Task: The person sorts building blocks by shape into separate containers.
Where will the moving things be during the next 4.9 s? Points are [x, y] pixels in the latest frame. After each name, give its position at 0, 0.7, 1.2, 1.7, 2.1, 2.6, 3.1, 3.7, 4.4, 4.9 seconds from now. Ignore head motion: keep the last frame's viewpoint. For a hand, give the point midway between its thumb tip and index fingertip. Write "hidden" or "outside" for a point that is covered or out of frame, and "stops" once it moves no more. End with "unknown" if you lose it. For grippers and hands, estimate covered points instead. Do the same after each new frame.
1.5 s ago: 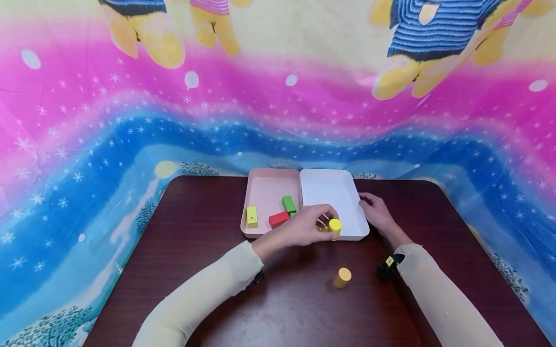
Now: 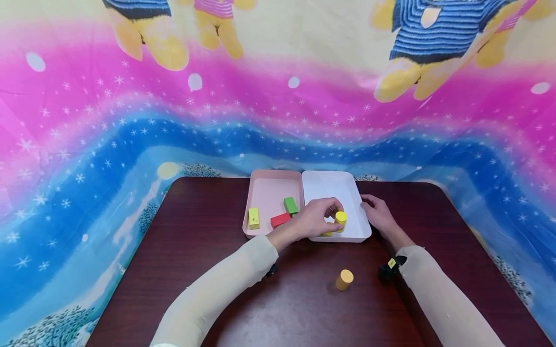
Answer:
left hand: [346, 223] [349, 224] [348, 228] [347, 227] [348, 226] [351, 235] [349, 247] [349, 260] [350, 268] [351, 272]

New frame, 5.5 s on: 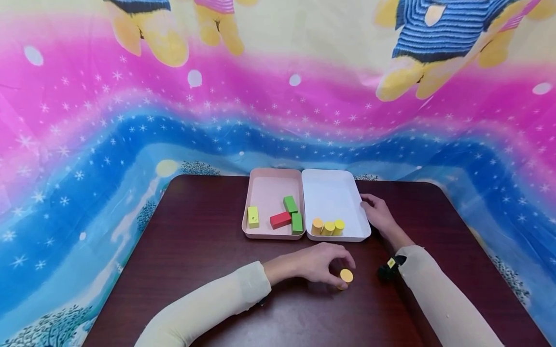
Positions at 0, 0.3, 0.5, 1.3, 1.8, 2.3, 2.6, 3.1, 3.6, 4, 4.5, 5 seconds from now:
orange cylinder block: [345, 279] [345, 278] [345, 278] [348, 266] [351, 256] [349, 246] [344, 238] [336, 221] [327, 205] [323, 202] [320, 200] [318, 201]
left hand: [353, 279] [353, 280] [351, 281] [354, 270] [358, 259] [356, 248] [351, 240] [343, 223] [334, 207] [329, 202] [326, 200] [324, 201]

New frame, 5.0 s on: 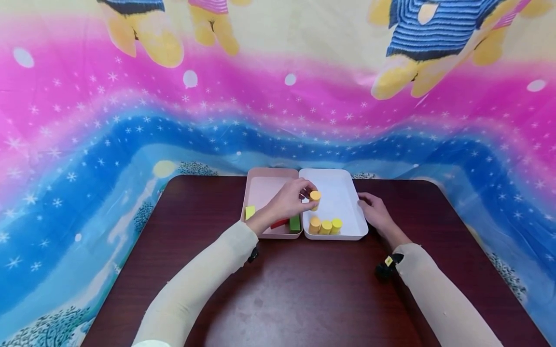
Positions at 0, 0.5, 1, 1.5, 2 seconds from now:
orange cylinder block: [314, 200] [312, 205] [311, 211] stops
left hand: [321, 200] [318, 205] [318, 211] [318, 214] unknown

